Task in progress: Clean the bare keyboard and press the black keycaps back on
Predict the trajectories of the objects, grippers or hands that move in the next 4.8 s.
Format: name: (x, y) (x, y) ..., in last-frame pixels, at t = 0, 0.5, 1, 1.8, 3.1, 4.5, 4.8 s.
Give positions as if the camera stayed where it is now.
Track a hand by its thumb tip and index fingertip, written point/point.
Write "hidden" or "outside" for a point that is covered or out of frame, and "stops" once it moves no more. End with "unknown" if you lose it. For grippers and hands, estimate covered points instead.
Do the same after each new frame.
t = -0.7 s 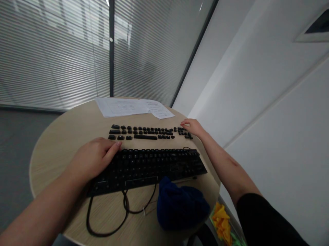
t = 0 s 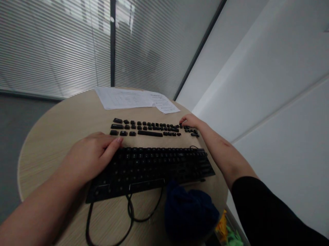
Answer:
black keycap: (180, 124) (196, 132) (190, 156) stops
right hand: (183, 125)/(180, 124) (195, 133)/(194, 131) (191, 159)/(188, 158) stops

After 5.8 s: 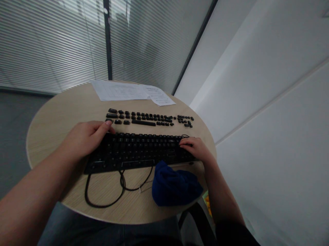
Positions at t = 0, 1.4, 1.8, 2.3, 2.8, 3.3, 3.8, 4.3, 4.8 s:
black keycap: (179, 116) (179, 116) (177, 114) (176, 110) (184, 143) (182, 142) (181, 141) (181, 142) hidden
right hand: (181, 146)/(178, 147) (184, 115)/(182, 114) (180, 116)/(177, 115) (179, 113)/(177, 112) (185, 145)/(182, 141) (184, 145)/(179, 141) (183, 145)/(176, 139) (183, 147)/(178, 145) (191, 130)/(185, 126)

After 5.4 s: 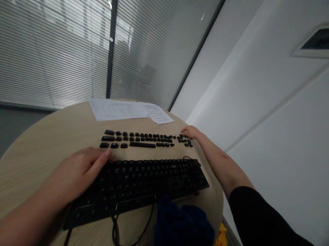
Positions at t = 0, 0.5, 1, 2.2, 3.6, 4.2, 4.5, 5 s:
black keycap: (181, 135) (179, 133) (177, 132) (189, 168) (189, 171) (189, 167) stops
right hand: (183, 134)/(182, 133) (180, 133)/(178, 133) (178, 133)/(176, 132) (191, 171)/(186, 169) (191, 172)/(187, 169) (192, 170)/(186, 167) (192, 170)/(186, 167) (191, 177)/(186, 167)

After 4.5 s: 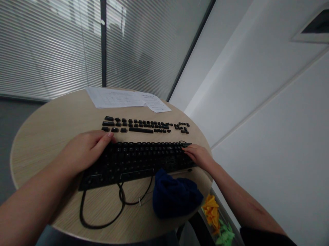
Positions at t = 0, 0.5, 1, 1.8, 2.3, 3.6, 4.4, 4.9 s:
black keycap: (180, 124) (180, 124) (180, 124) (180, 122) (191, 147) hidden hidden hidden
left hand: (111, 135)/(113, 143) (111, 134)/(113, 143) (114, 137)/(114, 143) (114, 139)/(117, 143) (115, 138)/(114, 139) (109, 131)/(109, 133) unknown
right hand: (186, 152)/(181, 150) (185, 158)/(181, 150) (190, 126)/(186, 123) (182, 122)/(181, 121) (193, 150)/(191, 149) (201, 156)/(204, 142) (202, 151)/(199, 145) (191, 124)/(188, 122)

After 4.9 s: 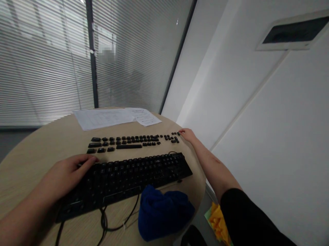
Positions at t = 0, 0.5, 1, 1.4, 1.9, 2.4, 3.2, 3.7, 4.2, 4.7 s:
black keycap: (173, 133) (171, 134) (182, 154) (181, 160) (180, 159) (182, 158) hidden hidden hidden hidden
black keycap: (175, 133) (175, 133) (175, 133) (175, 133) (175, 133) (175, 133) (175, 133) (176, 133) (190, 151) (187, 161)
right hand: (181, 133)/(178, 132) (173, 134)/(171, 133) (183, 156)/(182, 153) (182, 162)/(178, 160) (182, 162)/(177, 159) (183, 164)/(179, 157) (179, 133)/(176, 131) (178, 134)/(175, 133) (190, 152)/(191, 150) (187, 162)/(185, 162)

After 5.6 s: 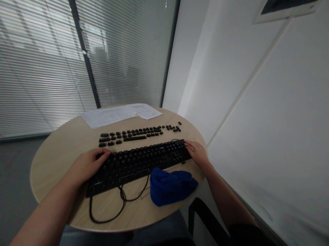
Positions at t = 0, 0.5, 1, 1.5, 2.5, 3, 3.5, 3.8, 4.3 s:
black keycap: (179, 123) (179, 123) (179, 123) (179, 123) (179, 123) (181, 124) (190, 144) (187, 145) (187, 146)

